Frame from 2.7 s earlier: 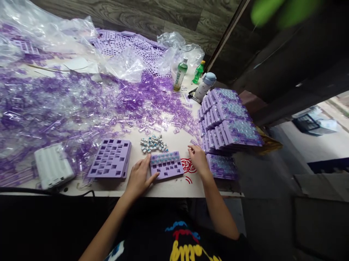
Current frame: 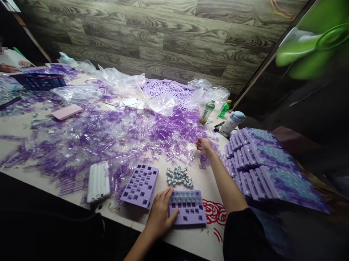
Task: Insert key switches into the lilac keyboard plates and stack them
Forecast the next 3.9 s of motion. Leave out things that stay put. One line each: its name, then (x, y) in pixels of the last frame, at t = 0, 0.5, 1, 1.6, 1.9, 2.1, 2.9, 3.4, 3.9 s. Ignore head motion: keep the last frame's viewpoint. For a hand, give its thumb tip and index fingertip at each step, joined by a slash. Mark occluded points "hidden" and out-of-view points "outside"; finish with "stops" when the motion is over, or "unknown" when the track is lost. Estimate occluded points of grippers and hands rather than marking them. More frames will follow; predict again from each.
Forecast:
handful of small clear plastic pieces: (198, 145) hidden hidden hidden hidden hidden (180, 133) (196, 156) (191, 171)
right hand: (197, 137)/(197, 141) (191, 140)/(192, 143) (176, 131)/(178, 136) (171, 133)/(173, 133) (169, 134)/(172, 134) (169, 134)/(172, 135) (183, 120)/(181, 128) (192, 152)/(195, 156) (188, 169)/(190, 172)

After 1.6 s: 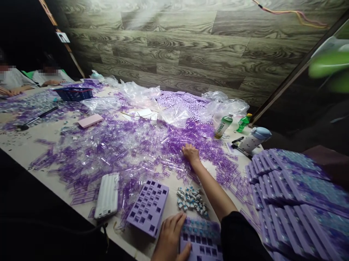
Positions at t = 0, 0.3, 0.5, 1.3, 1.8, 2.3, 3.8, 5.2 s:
handful of small clear plastic pieces: hidden hidden hidden (194, 149) (213, 178) (205, 195) hidden hidden
right hand: (183, 147)/(186, 147) (182, 148)/(185, 148) (182, 148)/(184, 149) (198, 135)/(195, 144) (207, 173)/(211, 178) (202, 193)/(204, 196) (150, 169)/(146, 163) (132, 163)/(134, 159)

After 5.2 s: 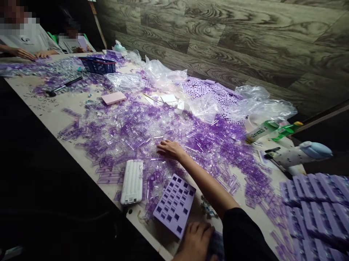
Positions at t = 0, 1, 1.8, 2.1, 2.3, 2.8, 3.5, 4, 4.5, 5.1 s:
handful of small clear plastic pieces: hidden hidden (163, 143) (184, 142) (211, 161) (282, 230) (283, 259) (246, 218) (249, 227) (249, 227)
left hand: (216, 259)/(214, 228) outside/(213, 229) outside/(215, 225) outside (149, 222)/(154, 207) (157, 203)/(155, 187) outside (176, 166)/(173, 163) (180, 169)/(178, 154) outside
right hand: (157, 153)/(157, 148) (158, 151)/(157, 147) (161, 143)/(162, 144) (181, 132)/(183, 136) (210, 147)/(210, 150) (289, 211)/(283, 213) (288, 240)/(274, 238) (241, 208)/(239, 207) (255, 210)/(239, 196) (253, 202)/(239, 195)

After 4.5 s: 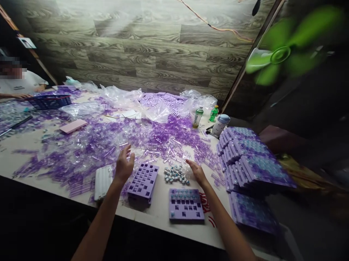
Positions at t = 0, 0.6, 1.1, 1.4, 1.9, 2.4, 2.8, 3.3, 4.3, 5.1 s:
left hand: (134, 152)/(131, 144) (171, 204)/(177, 199) (167, 202)/(173, 199) (166, 201)/(172, 198) (167, 201)/(172, 198) (168, 200)/(173, 198) (167, 202)/(173, 199) (167, 194)/(171, 189) (158, 181)/(161, 205) (160, 182)/(163, 194)
right hand: (189, 161)/(185, 159) (190, 158)/(186, 160) (188, 167)/(184, 167) (191, 161)/(186, 161) (193, 153)/(190, 151) (192, 154)/(191, 152) (193, 154)/(192, 155) (187, 148)/(188, 149) (162, 181)/(167, 184) (162, 180)/(167, 186)

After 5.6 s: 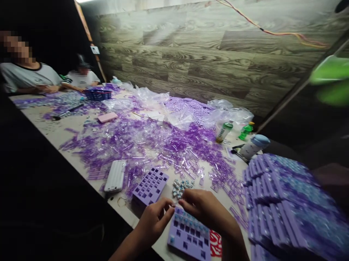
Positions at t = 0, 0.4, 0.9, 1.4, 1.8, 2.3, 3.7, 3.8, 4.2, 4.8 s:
left hand: (174, 210)/(175, 211) (169, 217)/(172, 212) (164, 217)/(158, 235) (168, 227)/(171, 217) (177, 247)/(181, 205) (180, 234)/(180, 232) (172, 223)/(178, 204) (172, 223)/(178, 204) (172, 223)/(178, 204) (182, 220)/(182, 209)
right hand: (182, 202)/(185, 207) (222, 172)/(224, 169) (234, 173)/(230, 171) (188, 200)/(187, 197) (191, 204)/(191, 200) (184, 245)/(183, 232) (181, 227)/(178, 222) (181, 229)/(179, 222) (203, 203)/(201, 201) (185, 228)/(183, 217)

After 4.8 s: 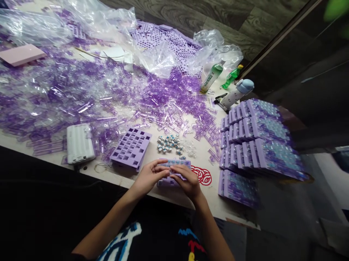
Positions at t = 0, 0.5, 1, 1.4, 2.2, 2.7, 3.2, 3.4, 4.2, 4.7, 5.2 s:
lilac keyboard plate with blue switches: (174, 173) (174, 173) (174, 173) (174, 173) (174, 173) (174, 173) (176, 172) (178, 175) (184, 177) (181, 181) (169, 178)
left hand: (170, 171)/(168, 161) (163, 166)/(166, 158) (166, 169)/(166, 154) (165, 169)/(166, 153) (167, 170)/(165, 155) (166, 170)/(165, 156) (167, 176)/(160, 160) (171, 181)/(167, 162) (182, 189)/(175, 172) (179, 187)/(174, 171) (168, 177)/(161, 163)
right hand: (173, 176)/(171, 169) (172, 175)/(171, 171) (171, 173)/(170, 172) (170, 173)/(170, 174) (169, 176)/(166, 175) (175, 175)/(170, 169) (176, 175)/(194, 164) (173, 182)/(200, 163) (179, 182)/(203, 167) (185, 177)/(194, 163) (189, 153)/(191, 150)

